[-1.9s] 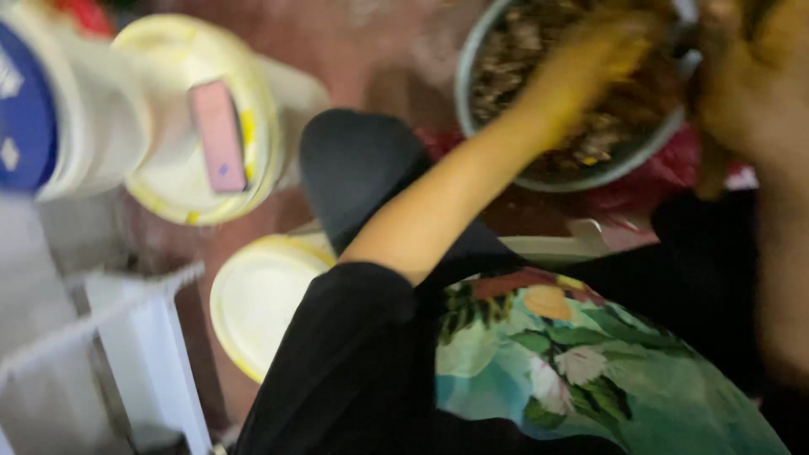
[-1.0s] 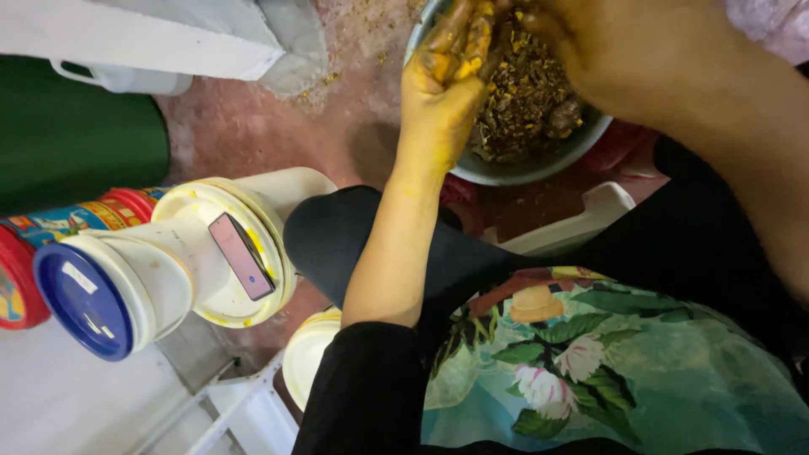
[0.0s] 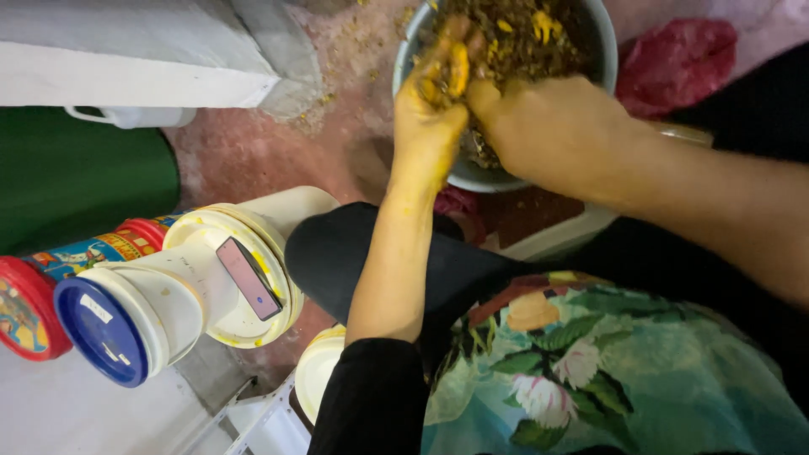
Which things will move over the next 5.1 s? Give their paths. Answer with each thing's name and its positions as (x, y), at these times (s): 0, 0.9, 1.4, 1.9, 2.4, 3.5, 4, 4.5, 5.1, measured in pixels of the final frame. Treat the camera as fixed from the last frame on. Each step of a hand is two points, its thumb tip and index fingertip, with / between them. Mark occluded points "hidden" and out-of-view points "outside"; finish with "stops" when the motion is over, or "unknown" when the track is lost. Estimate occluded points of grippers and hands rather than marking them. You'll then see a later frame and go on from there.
small kitchen knife: (670, 130) hidden hidden hidden hidden hidden hidden outside hidden
slender turmeric root: (458, 68) (462, 80) (450, 63) (450, 49) (464, 57) (421, 63) (392, 54) (480, 51) (416, 69)
left hand: (472, 108)/(456, 31) (475, 118)/(432, 25) (453, 98)/(467, 9) (454, 100)/(452, 8) (466, 94)/(457, 29) (346, 56)/(424, 20) (427, 95)/outside (506, 62)/outside (396, 47)/(430, 54)
right hand: (500, 117)/(491, 102) (536, 109)/(536, 104) (496, 64)/(504, 30) (473, 111)/(493, 102) (483, 60)/(500, 58) (473, 88)/(484, 63) (576, 87)/(587, 70) (524, 16)/outside (476, 46)/(505, 33)

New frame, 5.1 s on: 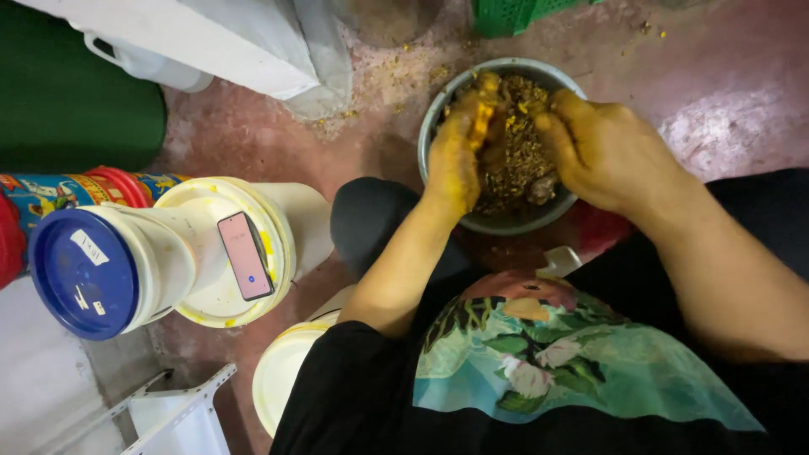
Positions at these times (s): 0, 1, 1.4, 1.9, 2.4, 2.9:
small kitchen knife: hidden hidden (506, 142) (545, 137) (583, 133) (625, 127)
slender turmeric root: (482, 121) (492, 171) (489, 164) (483, 173) hidden hidden
left hand: (473, 101)/(495, 114) (471, 170)/(492, 173) (489, 167)/(504, 153) (478, 164)/(498, 148) (456, 58)/(467, 47) (521, 164)/(486, 109)
right hand: (542, 123)/(558, 119) (543, 135)/(552, 145) (516, 174)/(526, 182) (502, 183)/(523, 176) (612, 113)/(633, 120) (590, 165)/(629, 125)

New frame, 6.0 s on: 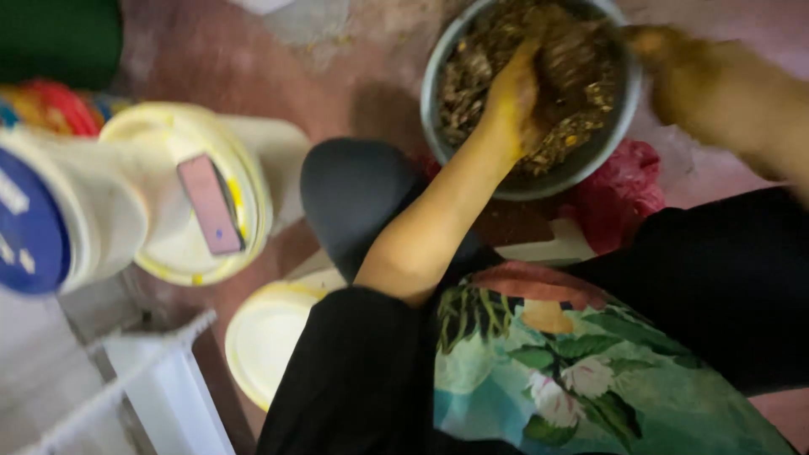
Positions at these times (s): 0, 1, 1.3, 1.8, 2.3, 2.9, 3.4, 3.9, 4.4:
small kitchen knife: (632, 40) (533, 83) (554, 80) (563, 58) (574, 96) (587, 144) (547, 105) (517, 112) (515, 112)
knobbly brown turmeric clump: (569, 57) (532, 64) (534, 61) (520, 87) (530, 85) (508, 95) (511, 97) (509, 88) (516, 124)
left hand: (541, 20)/(573, 33) (521, 40)/(556, 43) (524, 44)/(546, 34) (504, 63)/(515, 68) (518, 67)/(535, 70) (487, 73)/(511, 84) (493, 64)/(512, 73) (501, 71)/(514, 76) (507, 92)/(516, 97)
right hand: (676, 108)/(655, 89) (551, 88)/(576, 53) (565, 89)/(580, 40) (580, 93)/(568, 77) (549, 107)/(573, 124) (556, 86)/(576, 109) (561, 118)/(572, 125) (532, 140)/(537, 139) (561, 116)/(551, 91)

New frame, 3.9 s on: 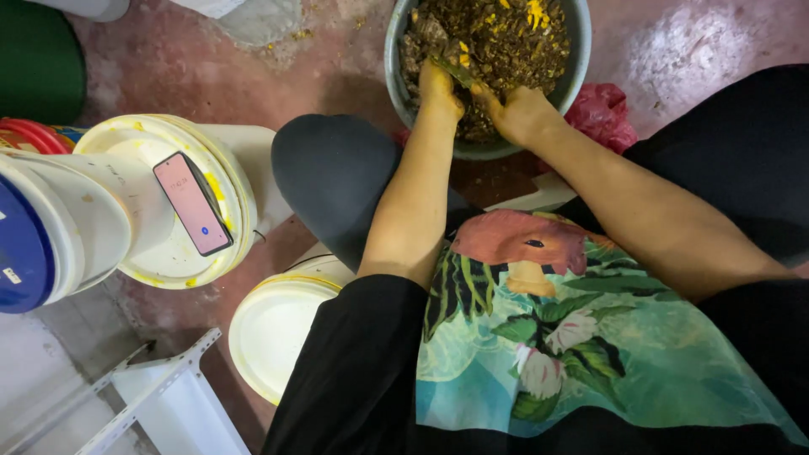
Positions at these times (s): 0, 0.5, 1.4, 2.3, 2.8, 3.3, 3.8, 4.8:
small kitchen knife: (460, 76) (459, 77) (457, 79) (454, 70) (442, 73) (482, 69) (446, 77) (444, 69)
knobbly brown turmeric clump: (455, 61) (467, 93) (448, 76) (445, 74) (434, 62) (463, 82) (428, 58) (439, 62)
left hand: (444, 45)/(457, 48) (453, 64)/(463, 68) (447, 72)/(450, 76) (435, 59)/(448, 66) (425, 54)/(432, 53) (446, 66)/(457, 73) (417, 49)/(436, 48) (436, 56)/(435, 59)
right hand: (478, 98)/(484, 99) (506, 77)/(493, 55) (464, 87)/(494, 106) (472, 77)/(499, 106) (461, 84)/(491, 118) (499, 95)/(484, 68) (461, 88)/(492, 120) (459, 83)/(485, 109)

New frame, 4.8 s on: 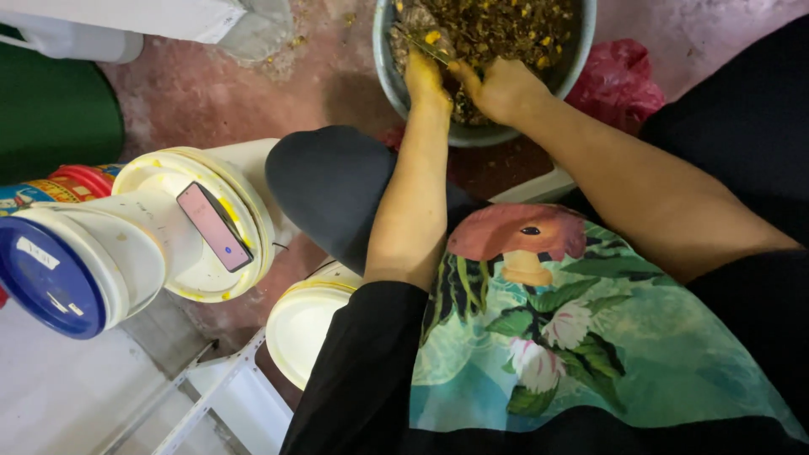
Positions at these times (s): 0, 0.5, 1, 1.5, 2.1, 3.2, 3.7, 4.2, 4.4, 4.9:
small kitchen knife: (432, 52) (495, 39) (427, 71) (429, 65) (432, 58) (424, 70) (427, 70) (423, 51) (425, 64) (425, 66)
knobbly brown turmeric clump: (432, 42) (458, 68) (411, 49) (436, 64) (429, 51) (408, 49) (417, 60) (410, 53) (406, 51) (413, 55)
left hand: (428, 36)/(428, 40) (442, 51)/(460, 61) (397, 38)/(415, 32) (423, 45)/(442, 55) (410, 54)/(425, 41) (394, 45)/(408, 39) (419, 57)/(424, 61) (392, 39)/(414, 36) (395, 42)/(411, 38) (404, 54)/(416, 59)
right hand: (449, 66)/(484, 87) (491, 47)/(490, 43) (442, 76)/(478, 102) (488, 65)/(484, 50) (446, 70)/(484, 91) (444, 78)/(473, 98) (443, 76)/(475, 103) (445, 59)/(468, 69) (446, 73)/(483, 93) (445, 74)/(486, 97)

